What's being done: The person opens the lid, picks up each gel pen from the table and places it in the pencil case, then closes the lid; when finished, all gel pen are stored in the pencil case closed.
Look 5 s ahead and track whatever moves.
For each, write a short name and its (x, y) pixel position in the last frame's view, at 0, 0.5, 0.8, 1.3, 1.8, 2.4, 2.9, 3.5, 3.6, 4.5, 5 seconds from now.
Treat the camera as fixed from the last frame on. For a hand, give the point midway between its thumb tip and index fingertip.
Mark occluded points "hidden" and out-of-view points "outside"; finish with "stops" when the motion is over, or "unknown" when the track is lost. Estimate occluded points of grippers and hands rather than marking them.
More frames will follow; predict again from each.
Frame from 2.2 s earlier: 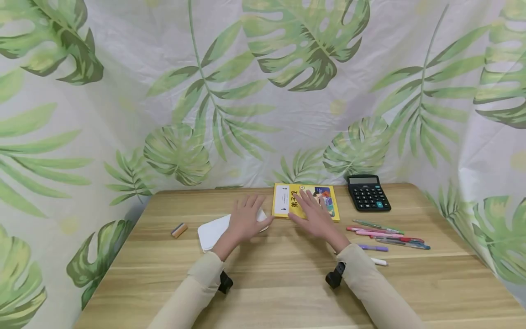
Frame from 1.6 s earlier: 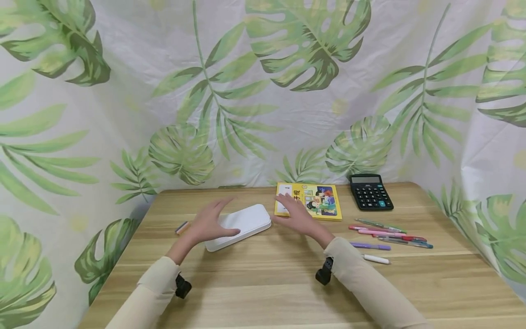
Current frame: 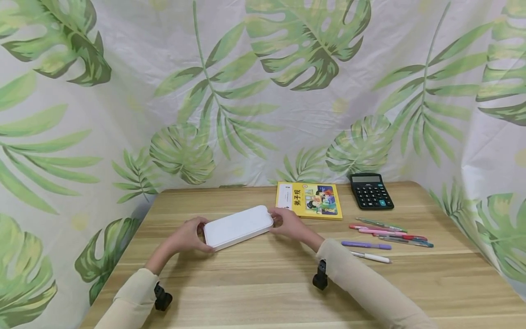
white pencil case: (238, 228) (248, 232) (255, 237) (278, 236) (297, 233) stops
left hand: (205, 236) (214, 238) (220, 242) (243, 239) (260, 232) stops
right hand: (259, 220) (273, 226) (277, 229) (299, 231) (317, 230) (319, 230) (298, 233) (289, 236) stops

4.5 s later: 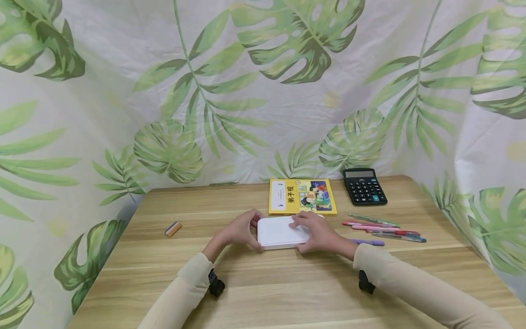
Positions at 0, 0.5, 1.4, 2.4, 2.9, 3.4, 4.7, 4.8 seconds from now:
right hand: (283, 236) (284, 236) (282, 236) (284, 237) (280, 237) (281, 236) (283, 205) (283, 203)

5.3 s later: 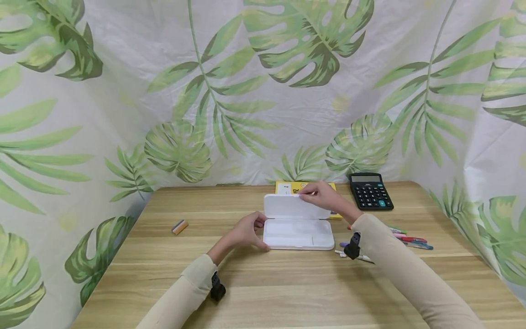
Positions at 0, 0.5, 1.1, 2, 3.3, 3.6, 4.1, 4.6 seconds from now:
green gel pen: (395, 230) (395, 230) (395, 230) (395, 230) (395, 230) (395, 230) (377, 222) (376, 221)
right hand: (289, 196) (289, 192) (288, 193) (290, 196) (366, 215) (368, 219) stops

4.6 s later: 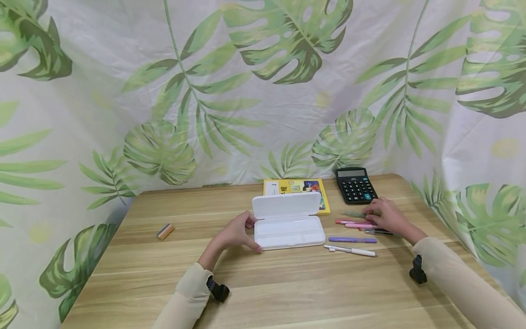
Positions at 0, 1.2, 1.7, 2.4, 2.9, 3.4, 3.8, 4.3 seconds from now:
green gel pen: (362, 216) (314, 208) (288, 219) (279, 226) stops
right hand: (354, 214) (306, 208) (282, 218) (276, 224) (276, 223) (294, 217) (321, 214) (344, 216)

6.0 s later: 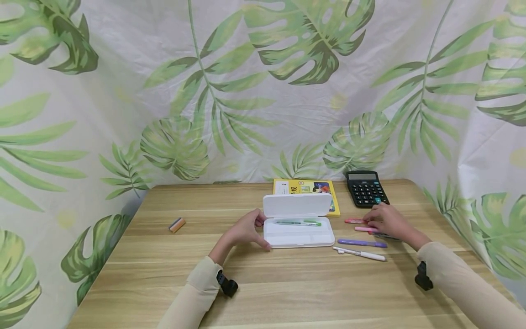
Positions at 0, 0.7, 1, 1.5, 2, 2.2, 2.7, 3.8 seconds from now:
coral-capped clear gel pen: (363, 221) (359, 212) (347, 213) (321, 218) (301, 223) (297, 225) stops
right hand: (355, 221) (349, 213) (338, 215) (314, 219) (294, 222) (290, 223) (287, 224) (335, 215)

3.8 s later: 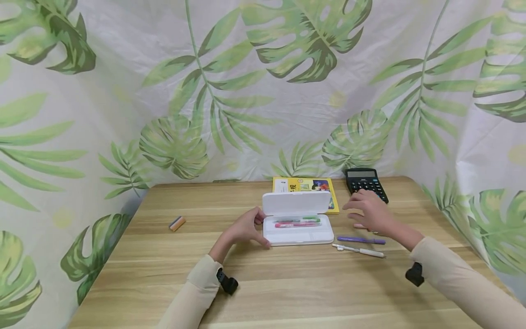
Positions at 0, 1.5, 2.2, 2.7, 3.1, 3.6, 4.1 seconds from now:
pink gel pen: (359, 226) (372, 225) (369, 220) (358, 215) (342, 215) (318, 218) (297, 223)
right hand: (334, 212) (362, 224) (358, 220) (347, 216) (333, 217) (311, 219) (293, 223)

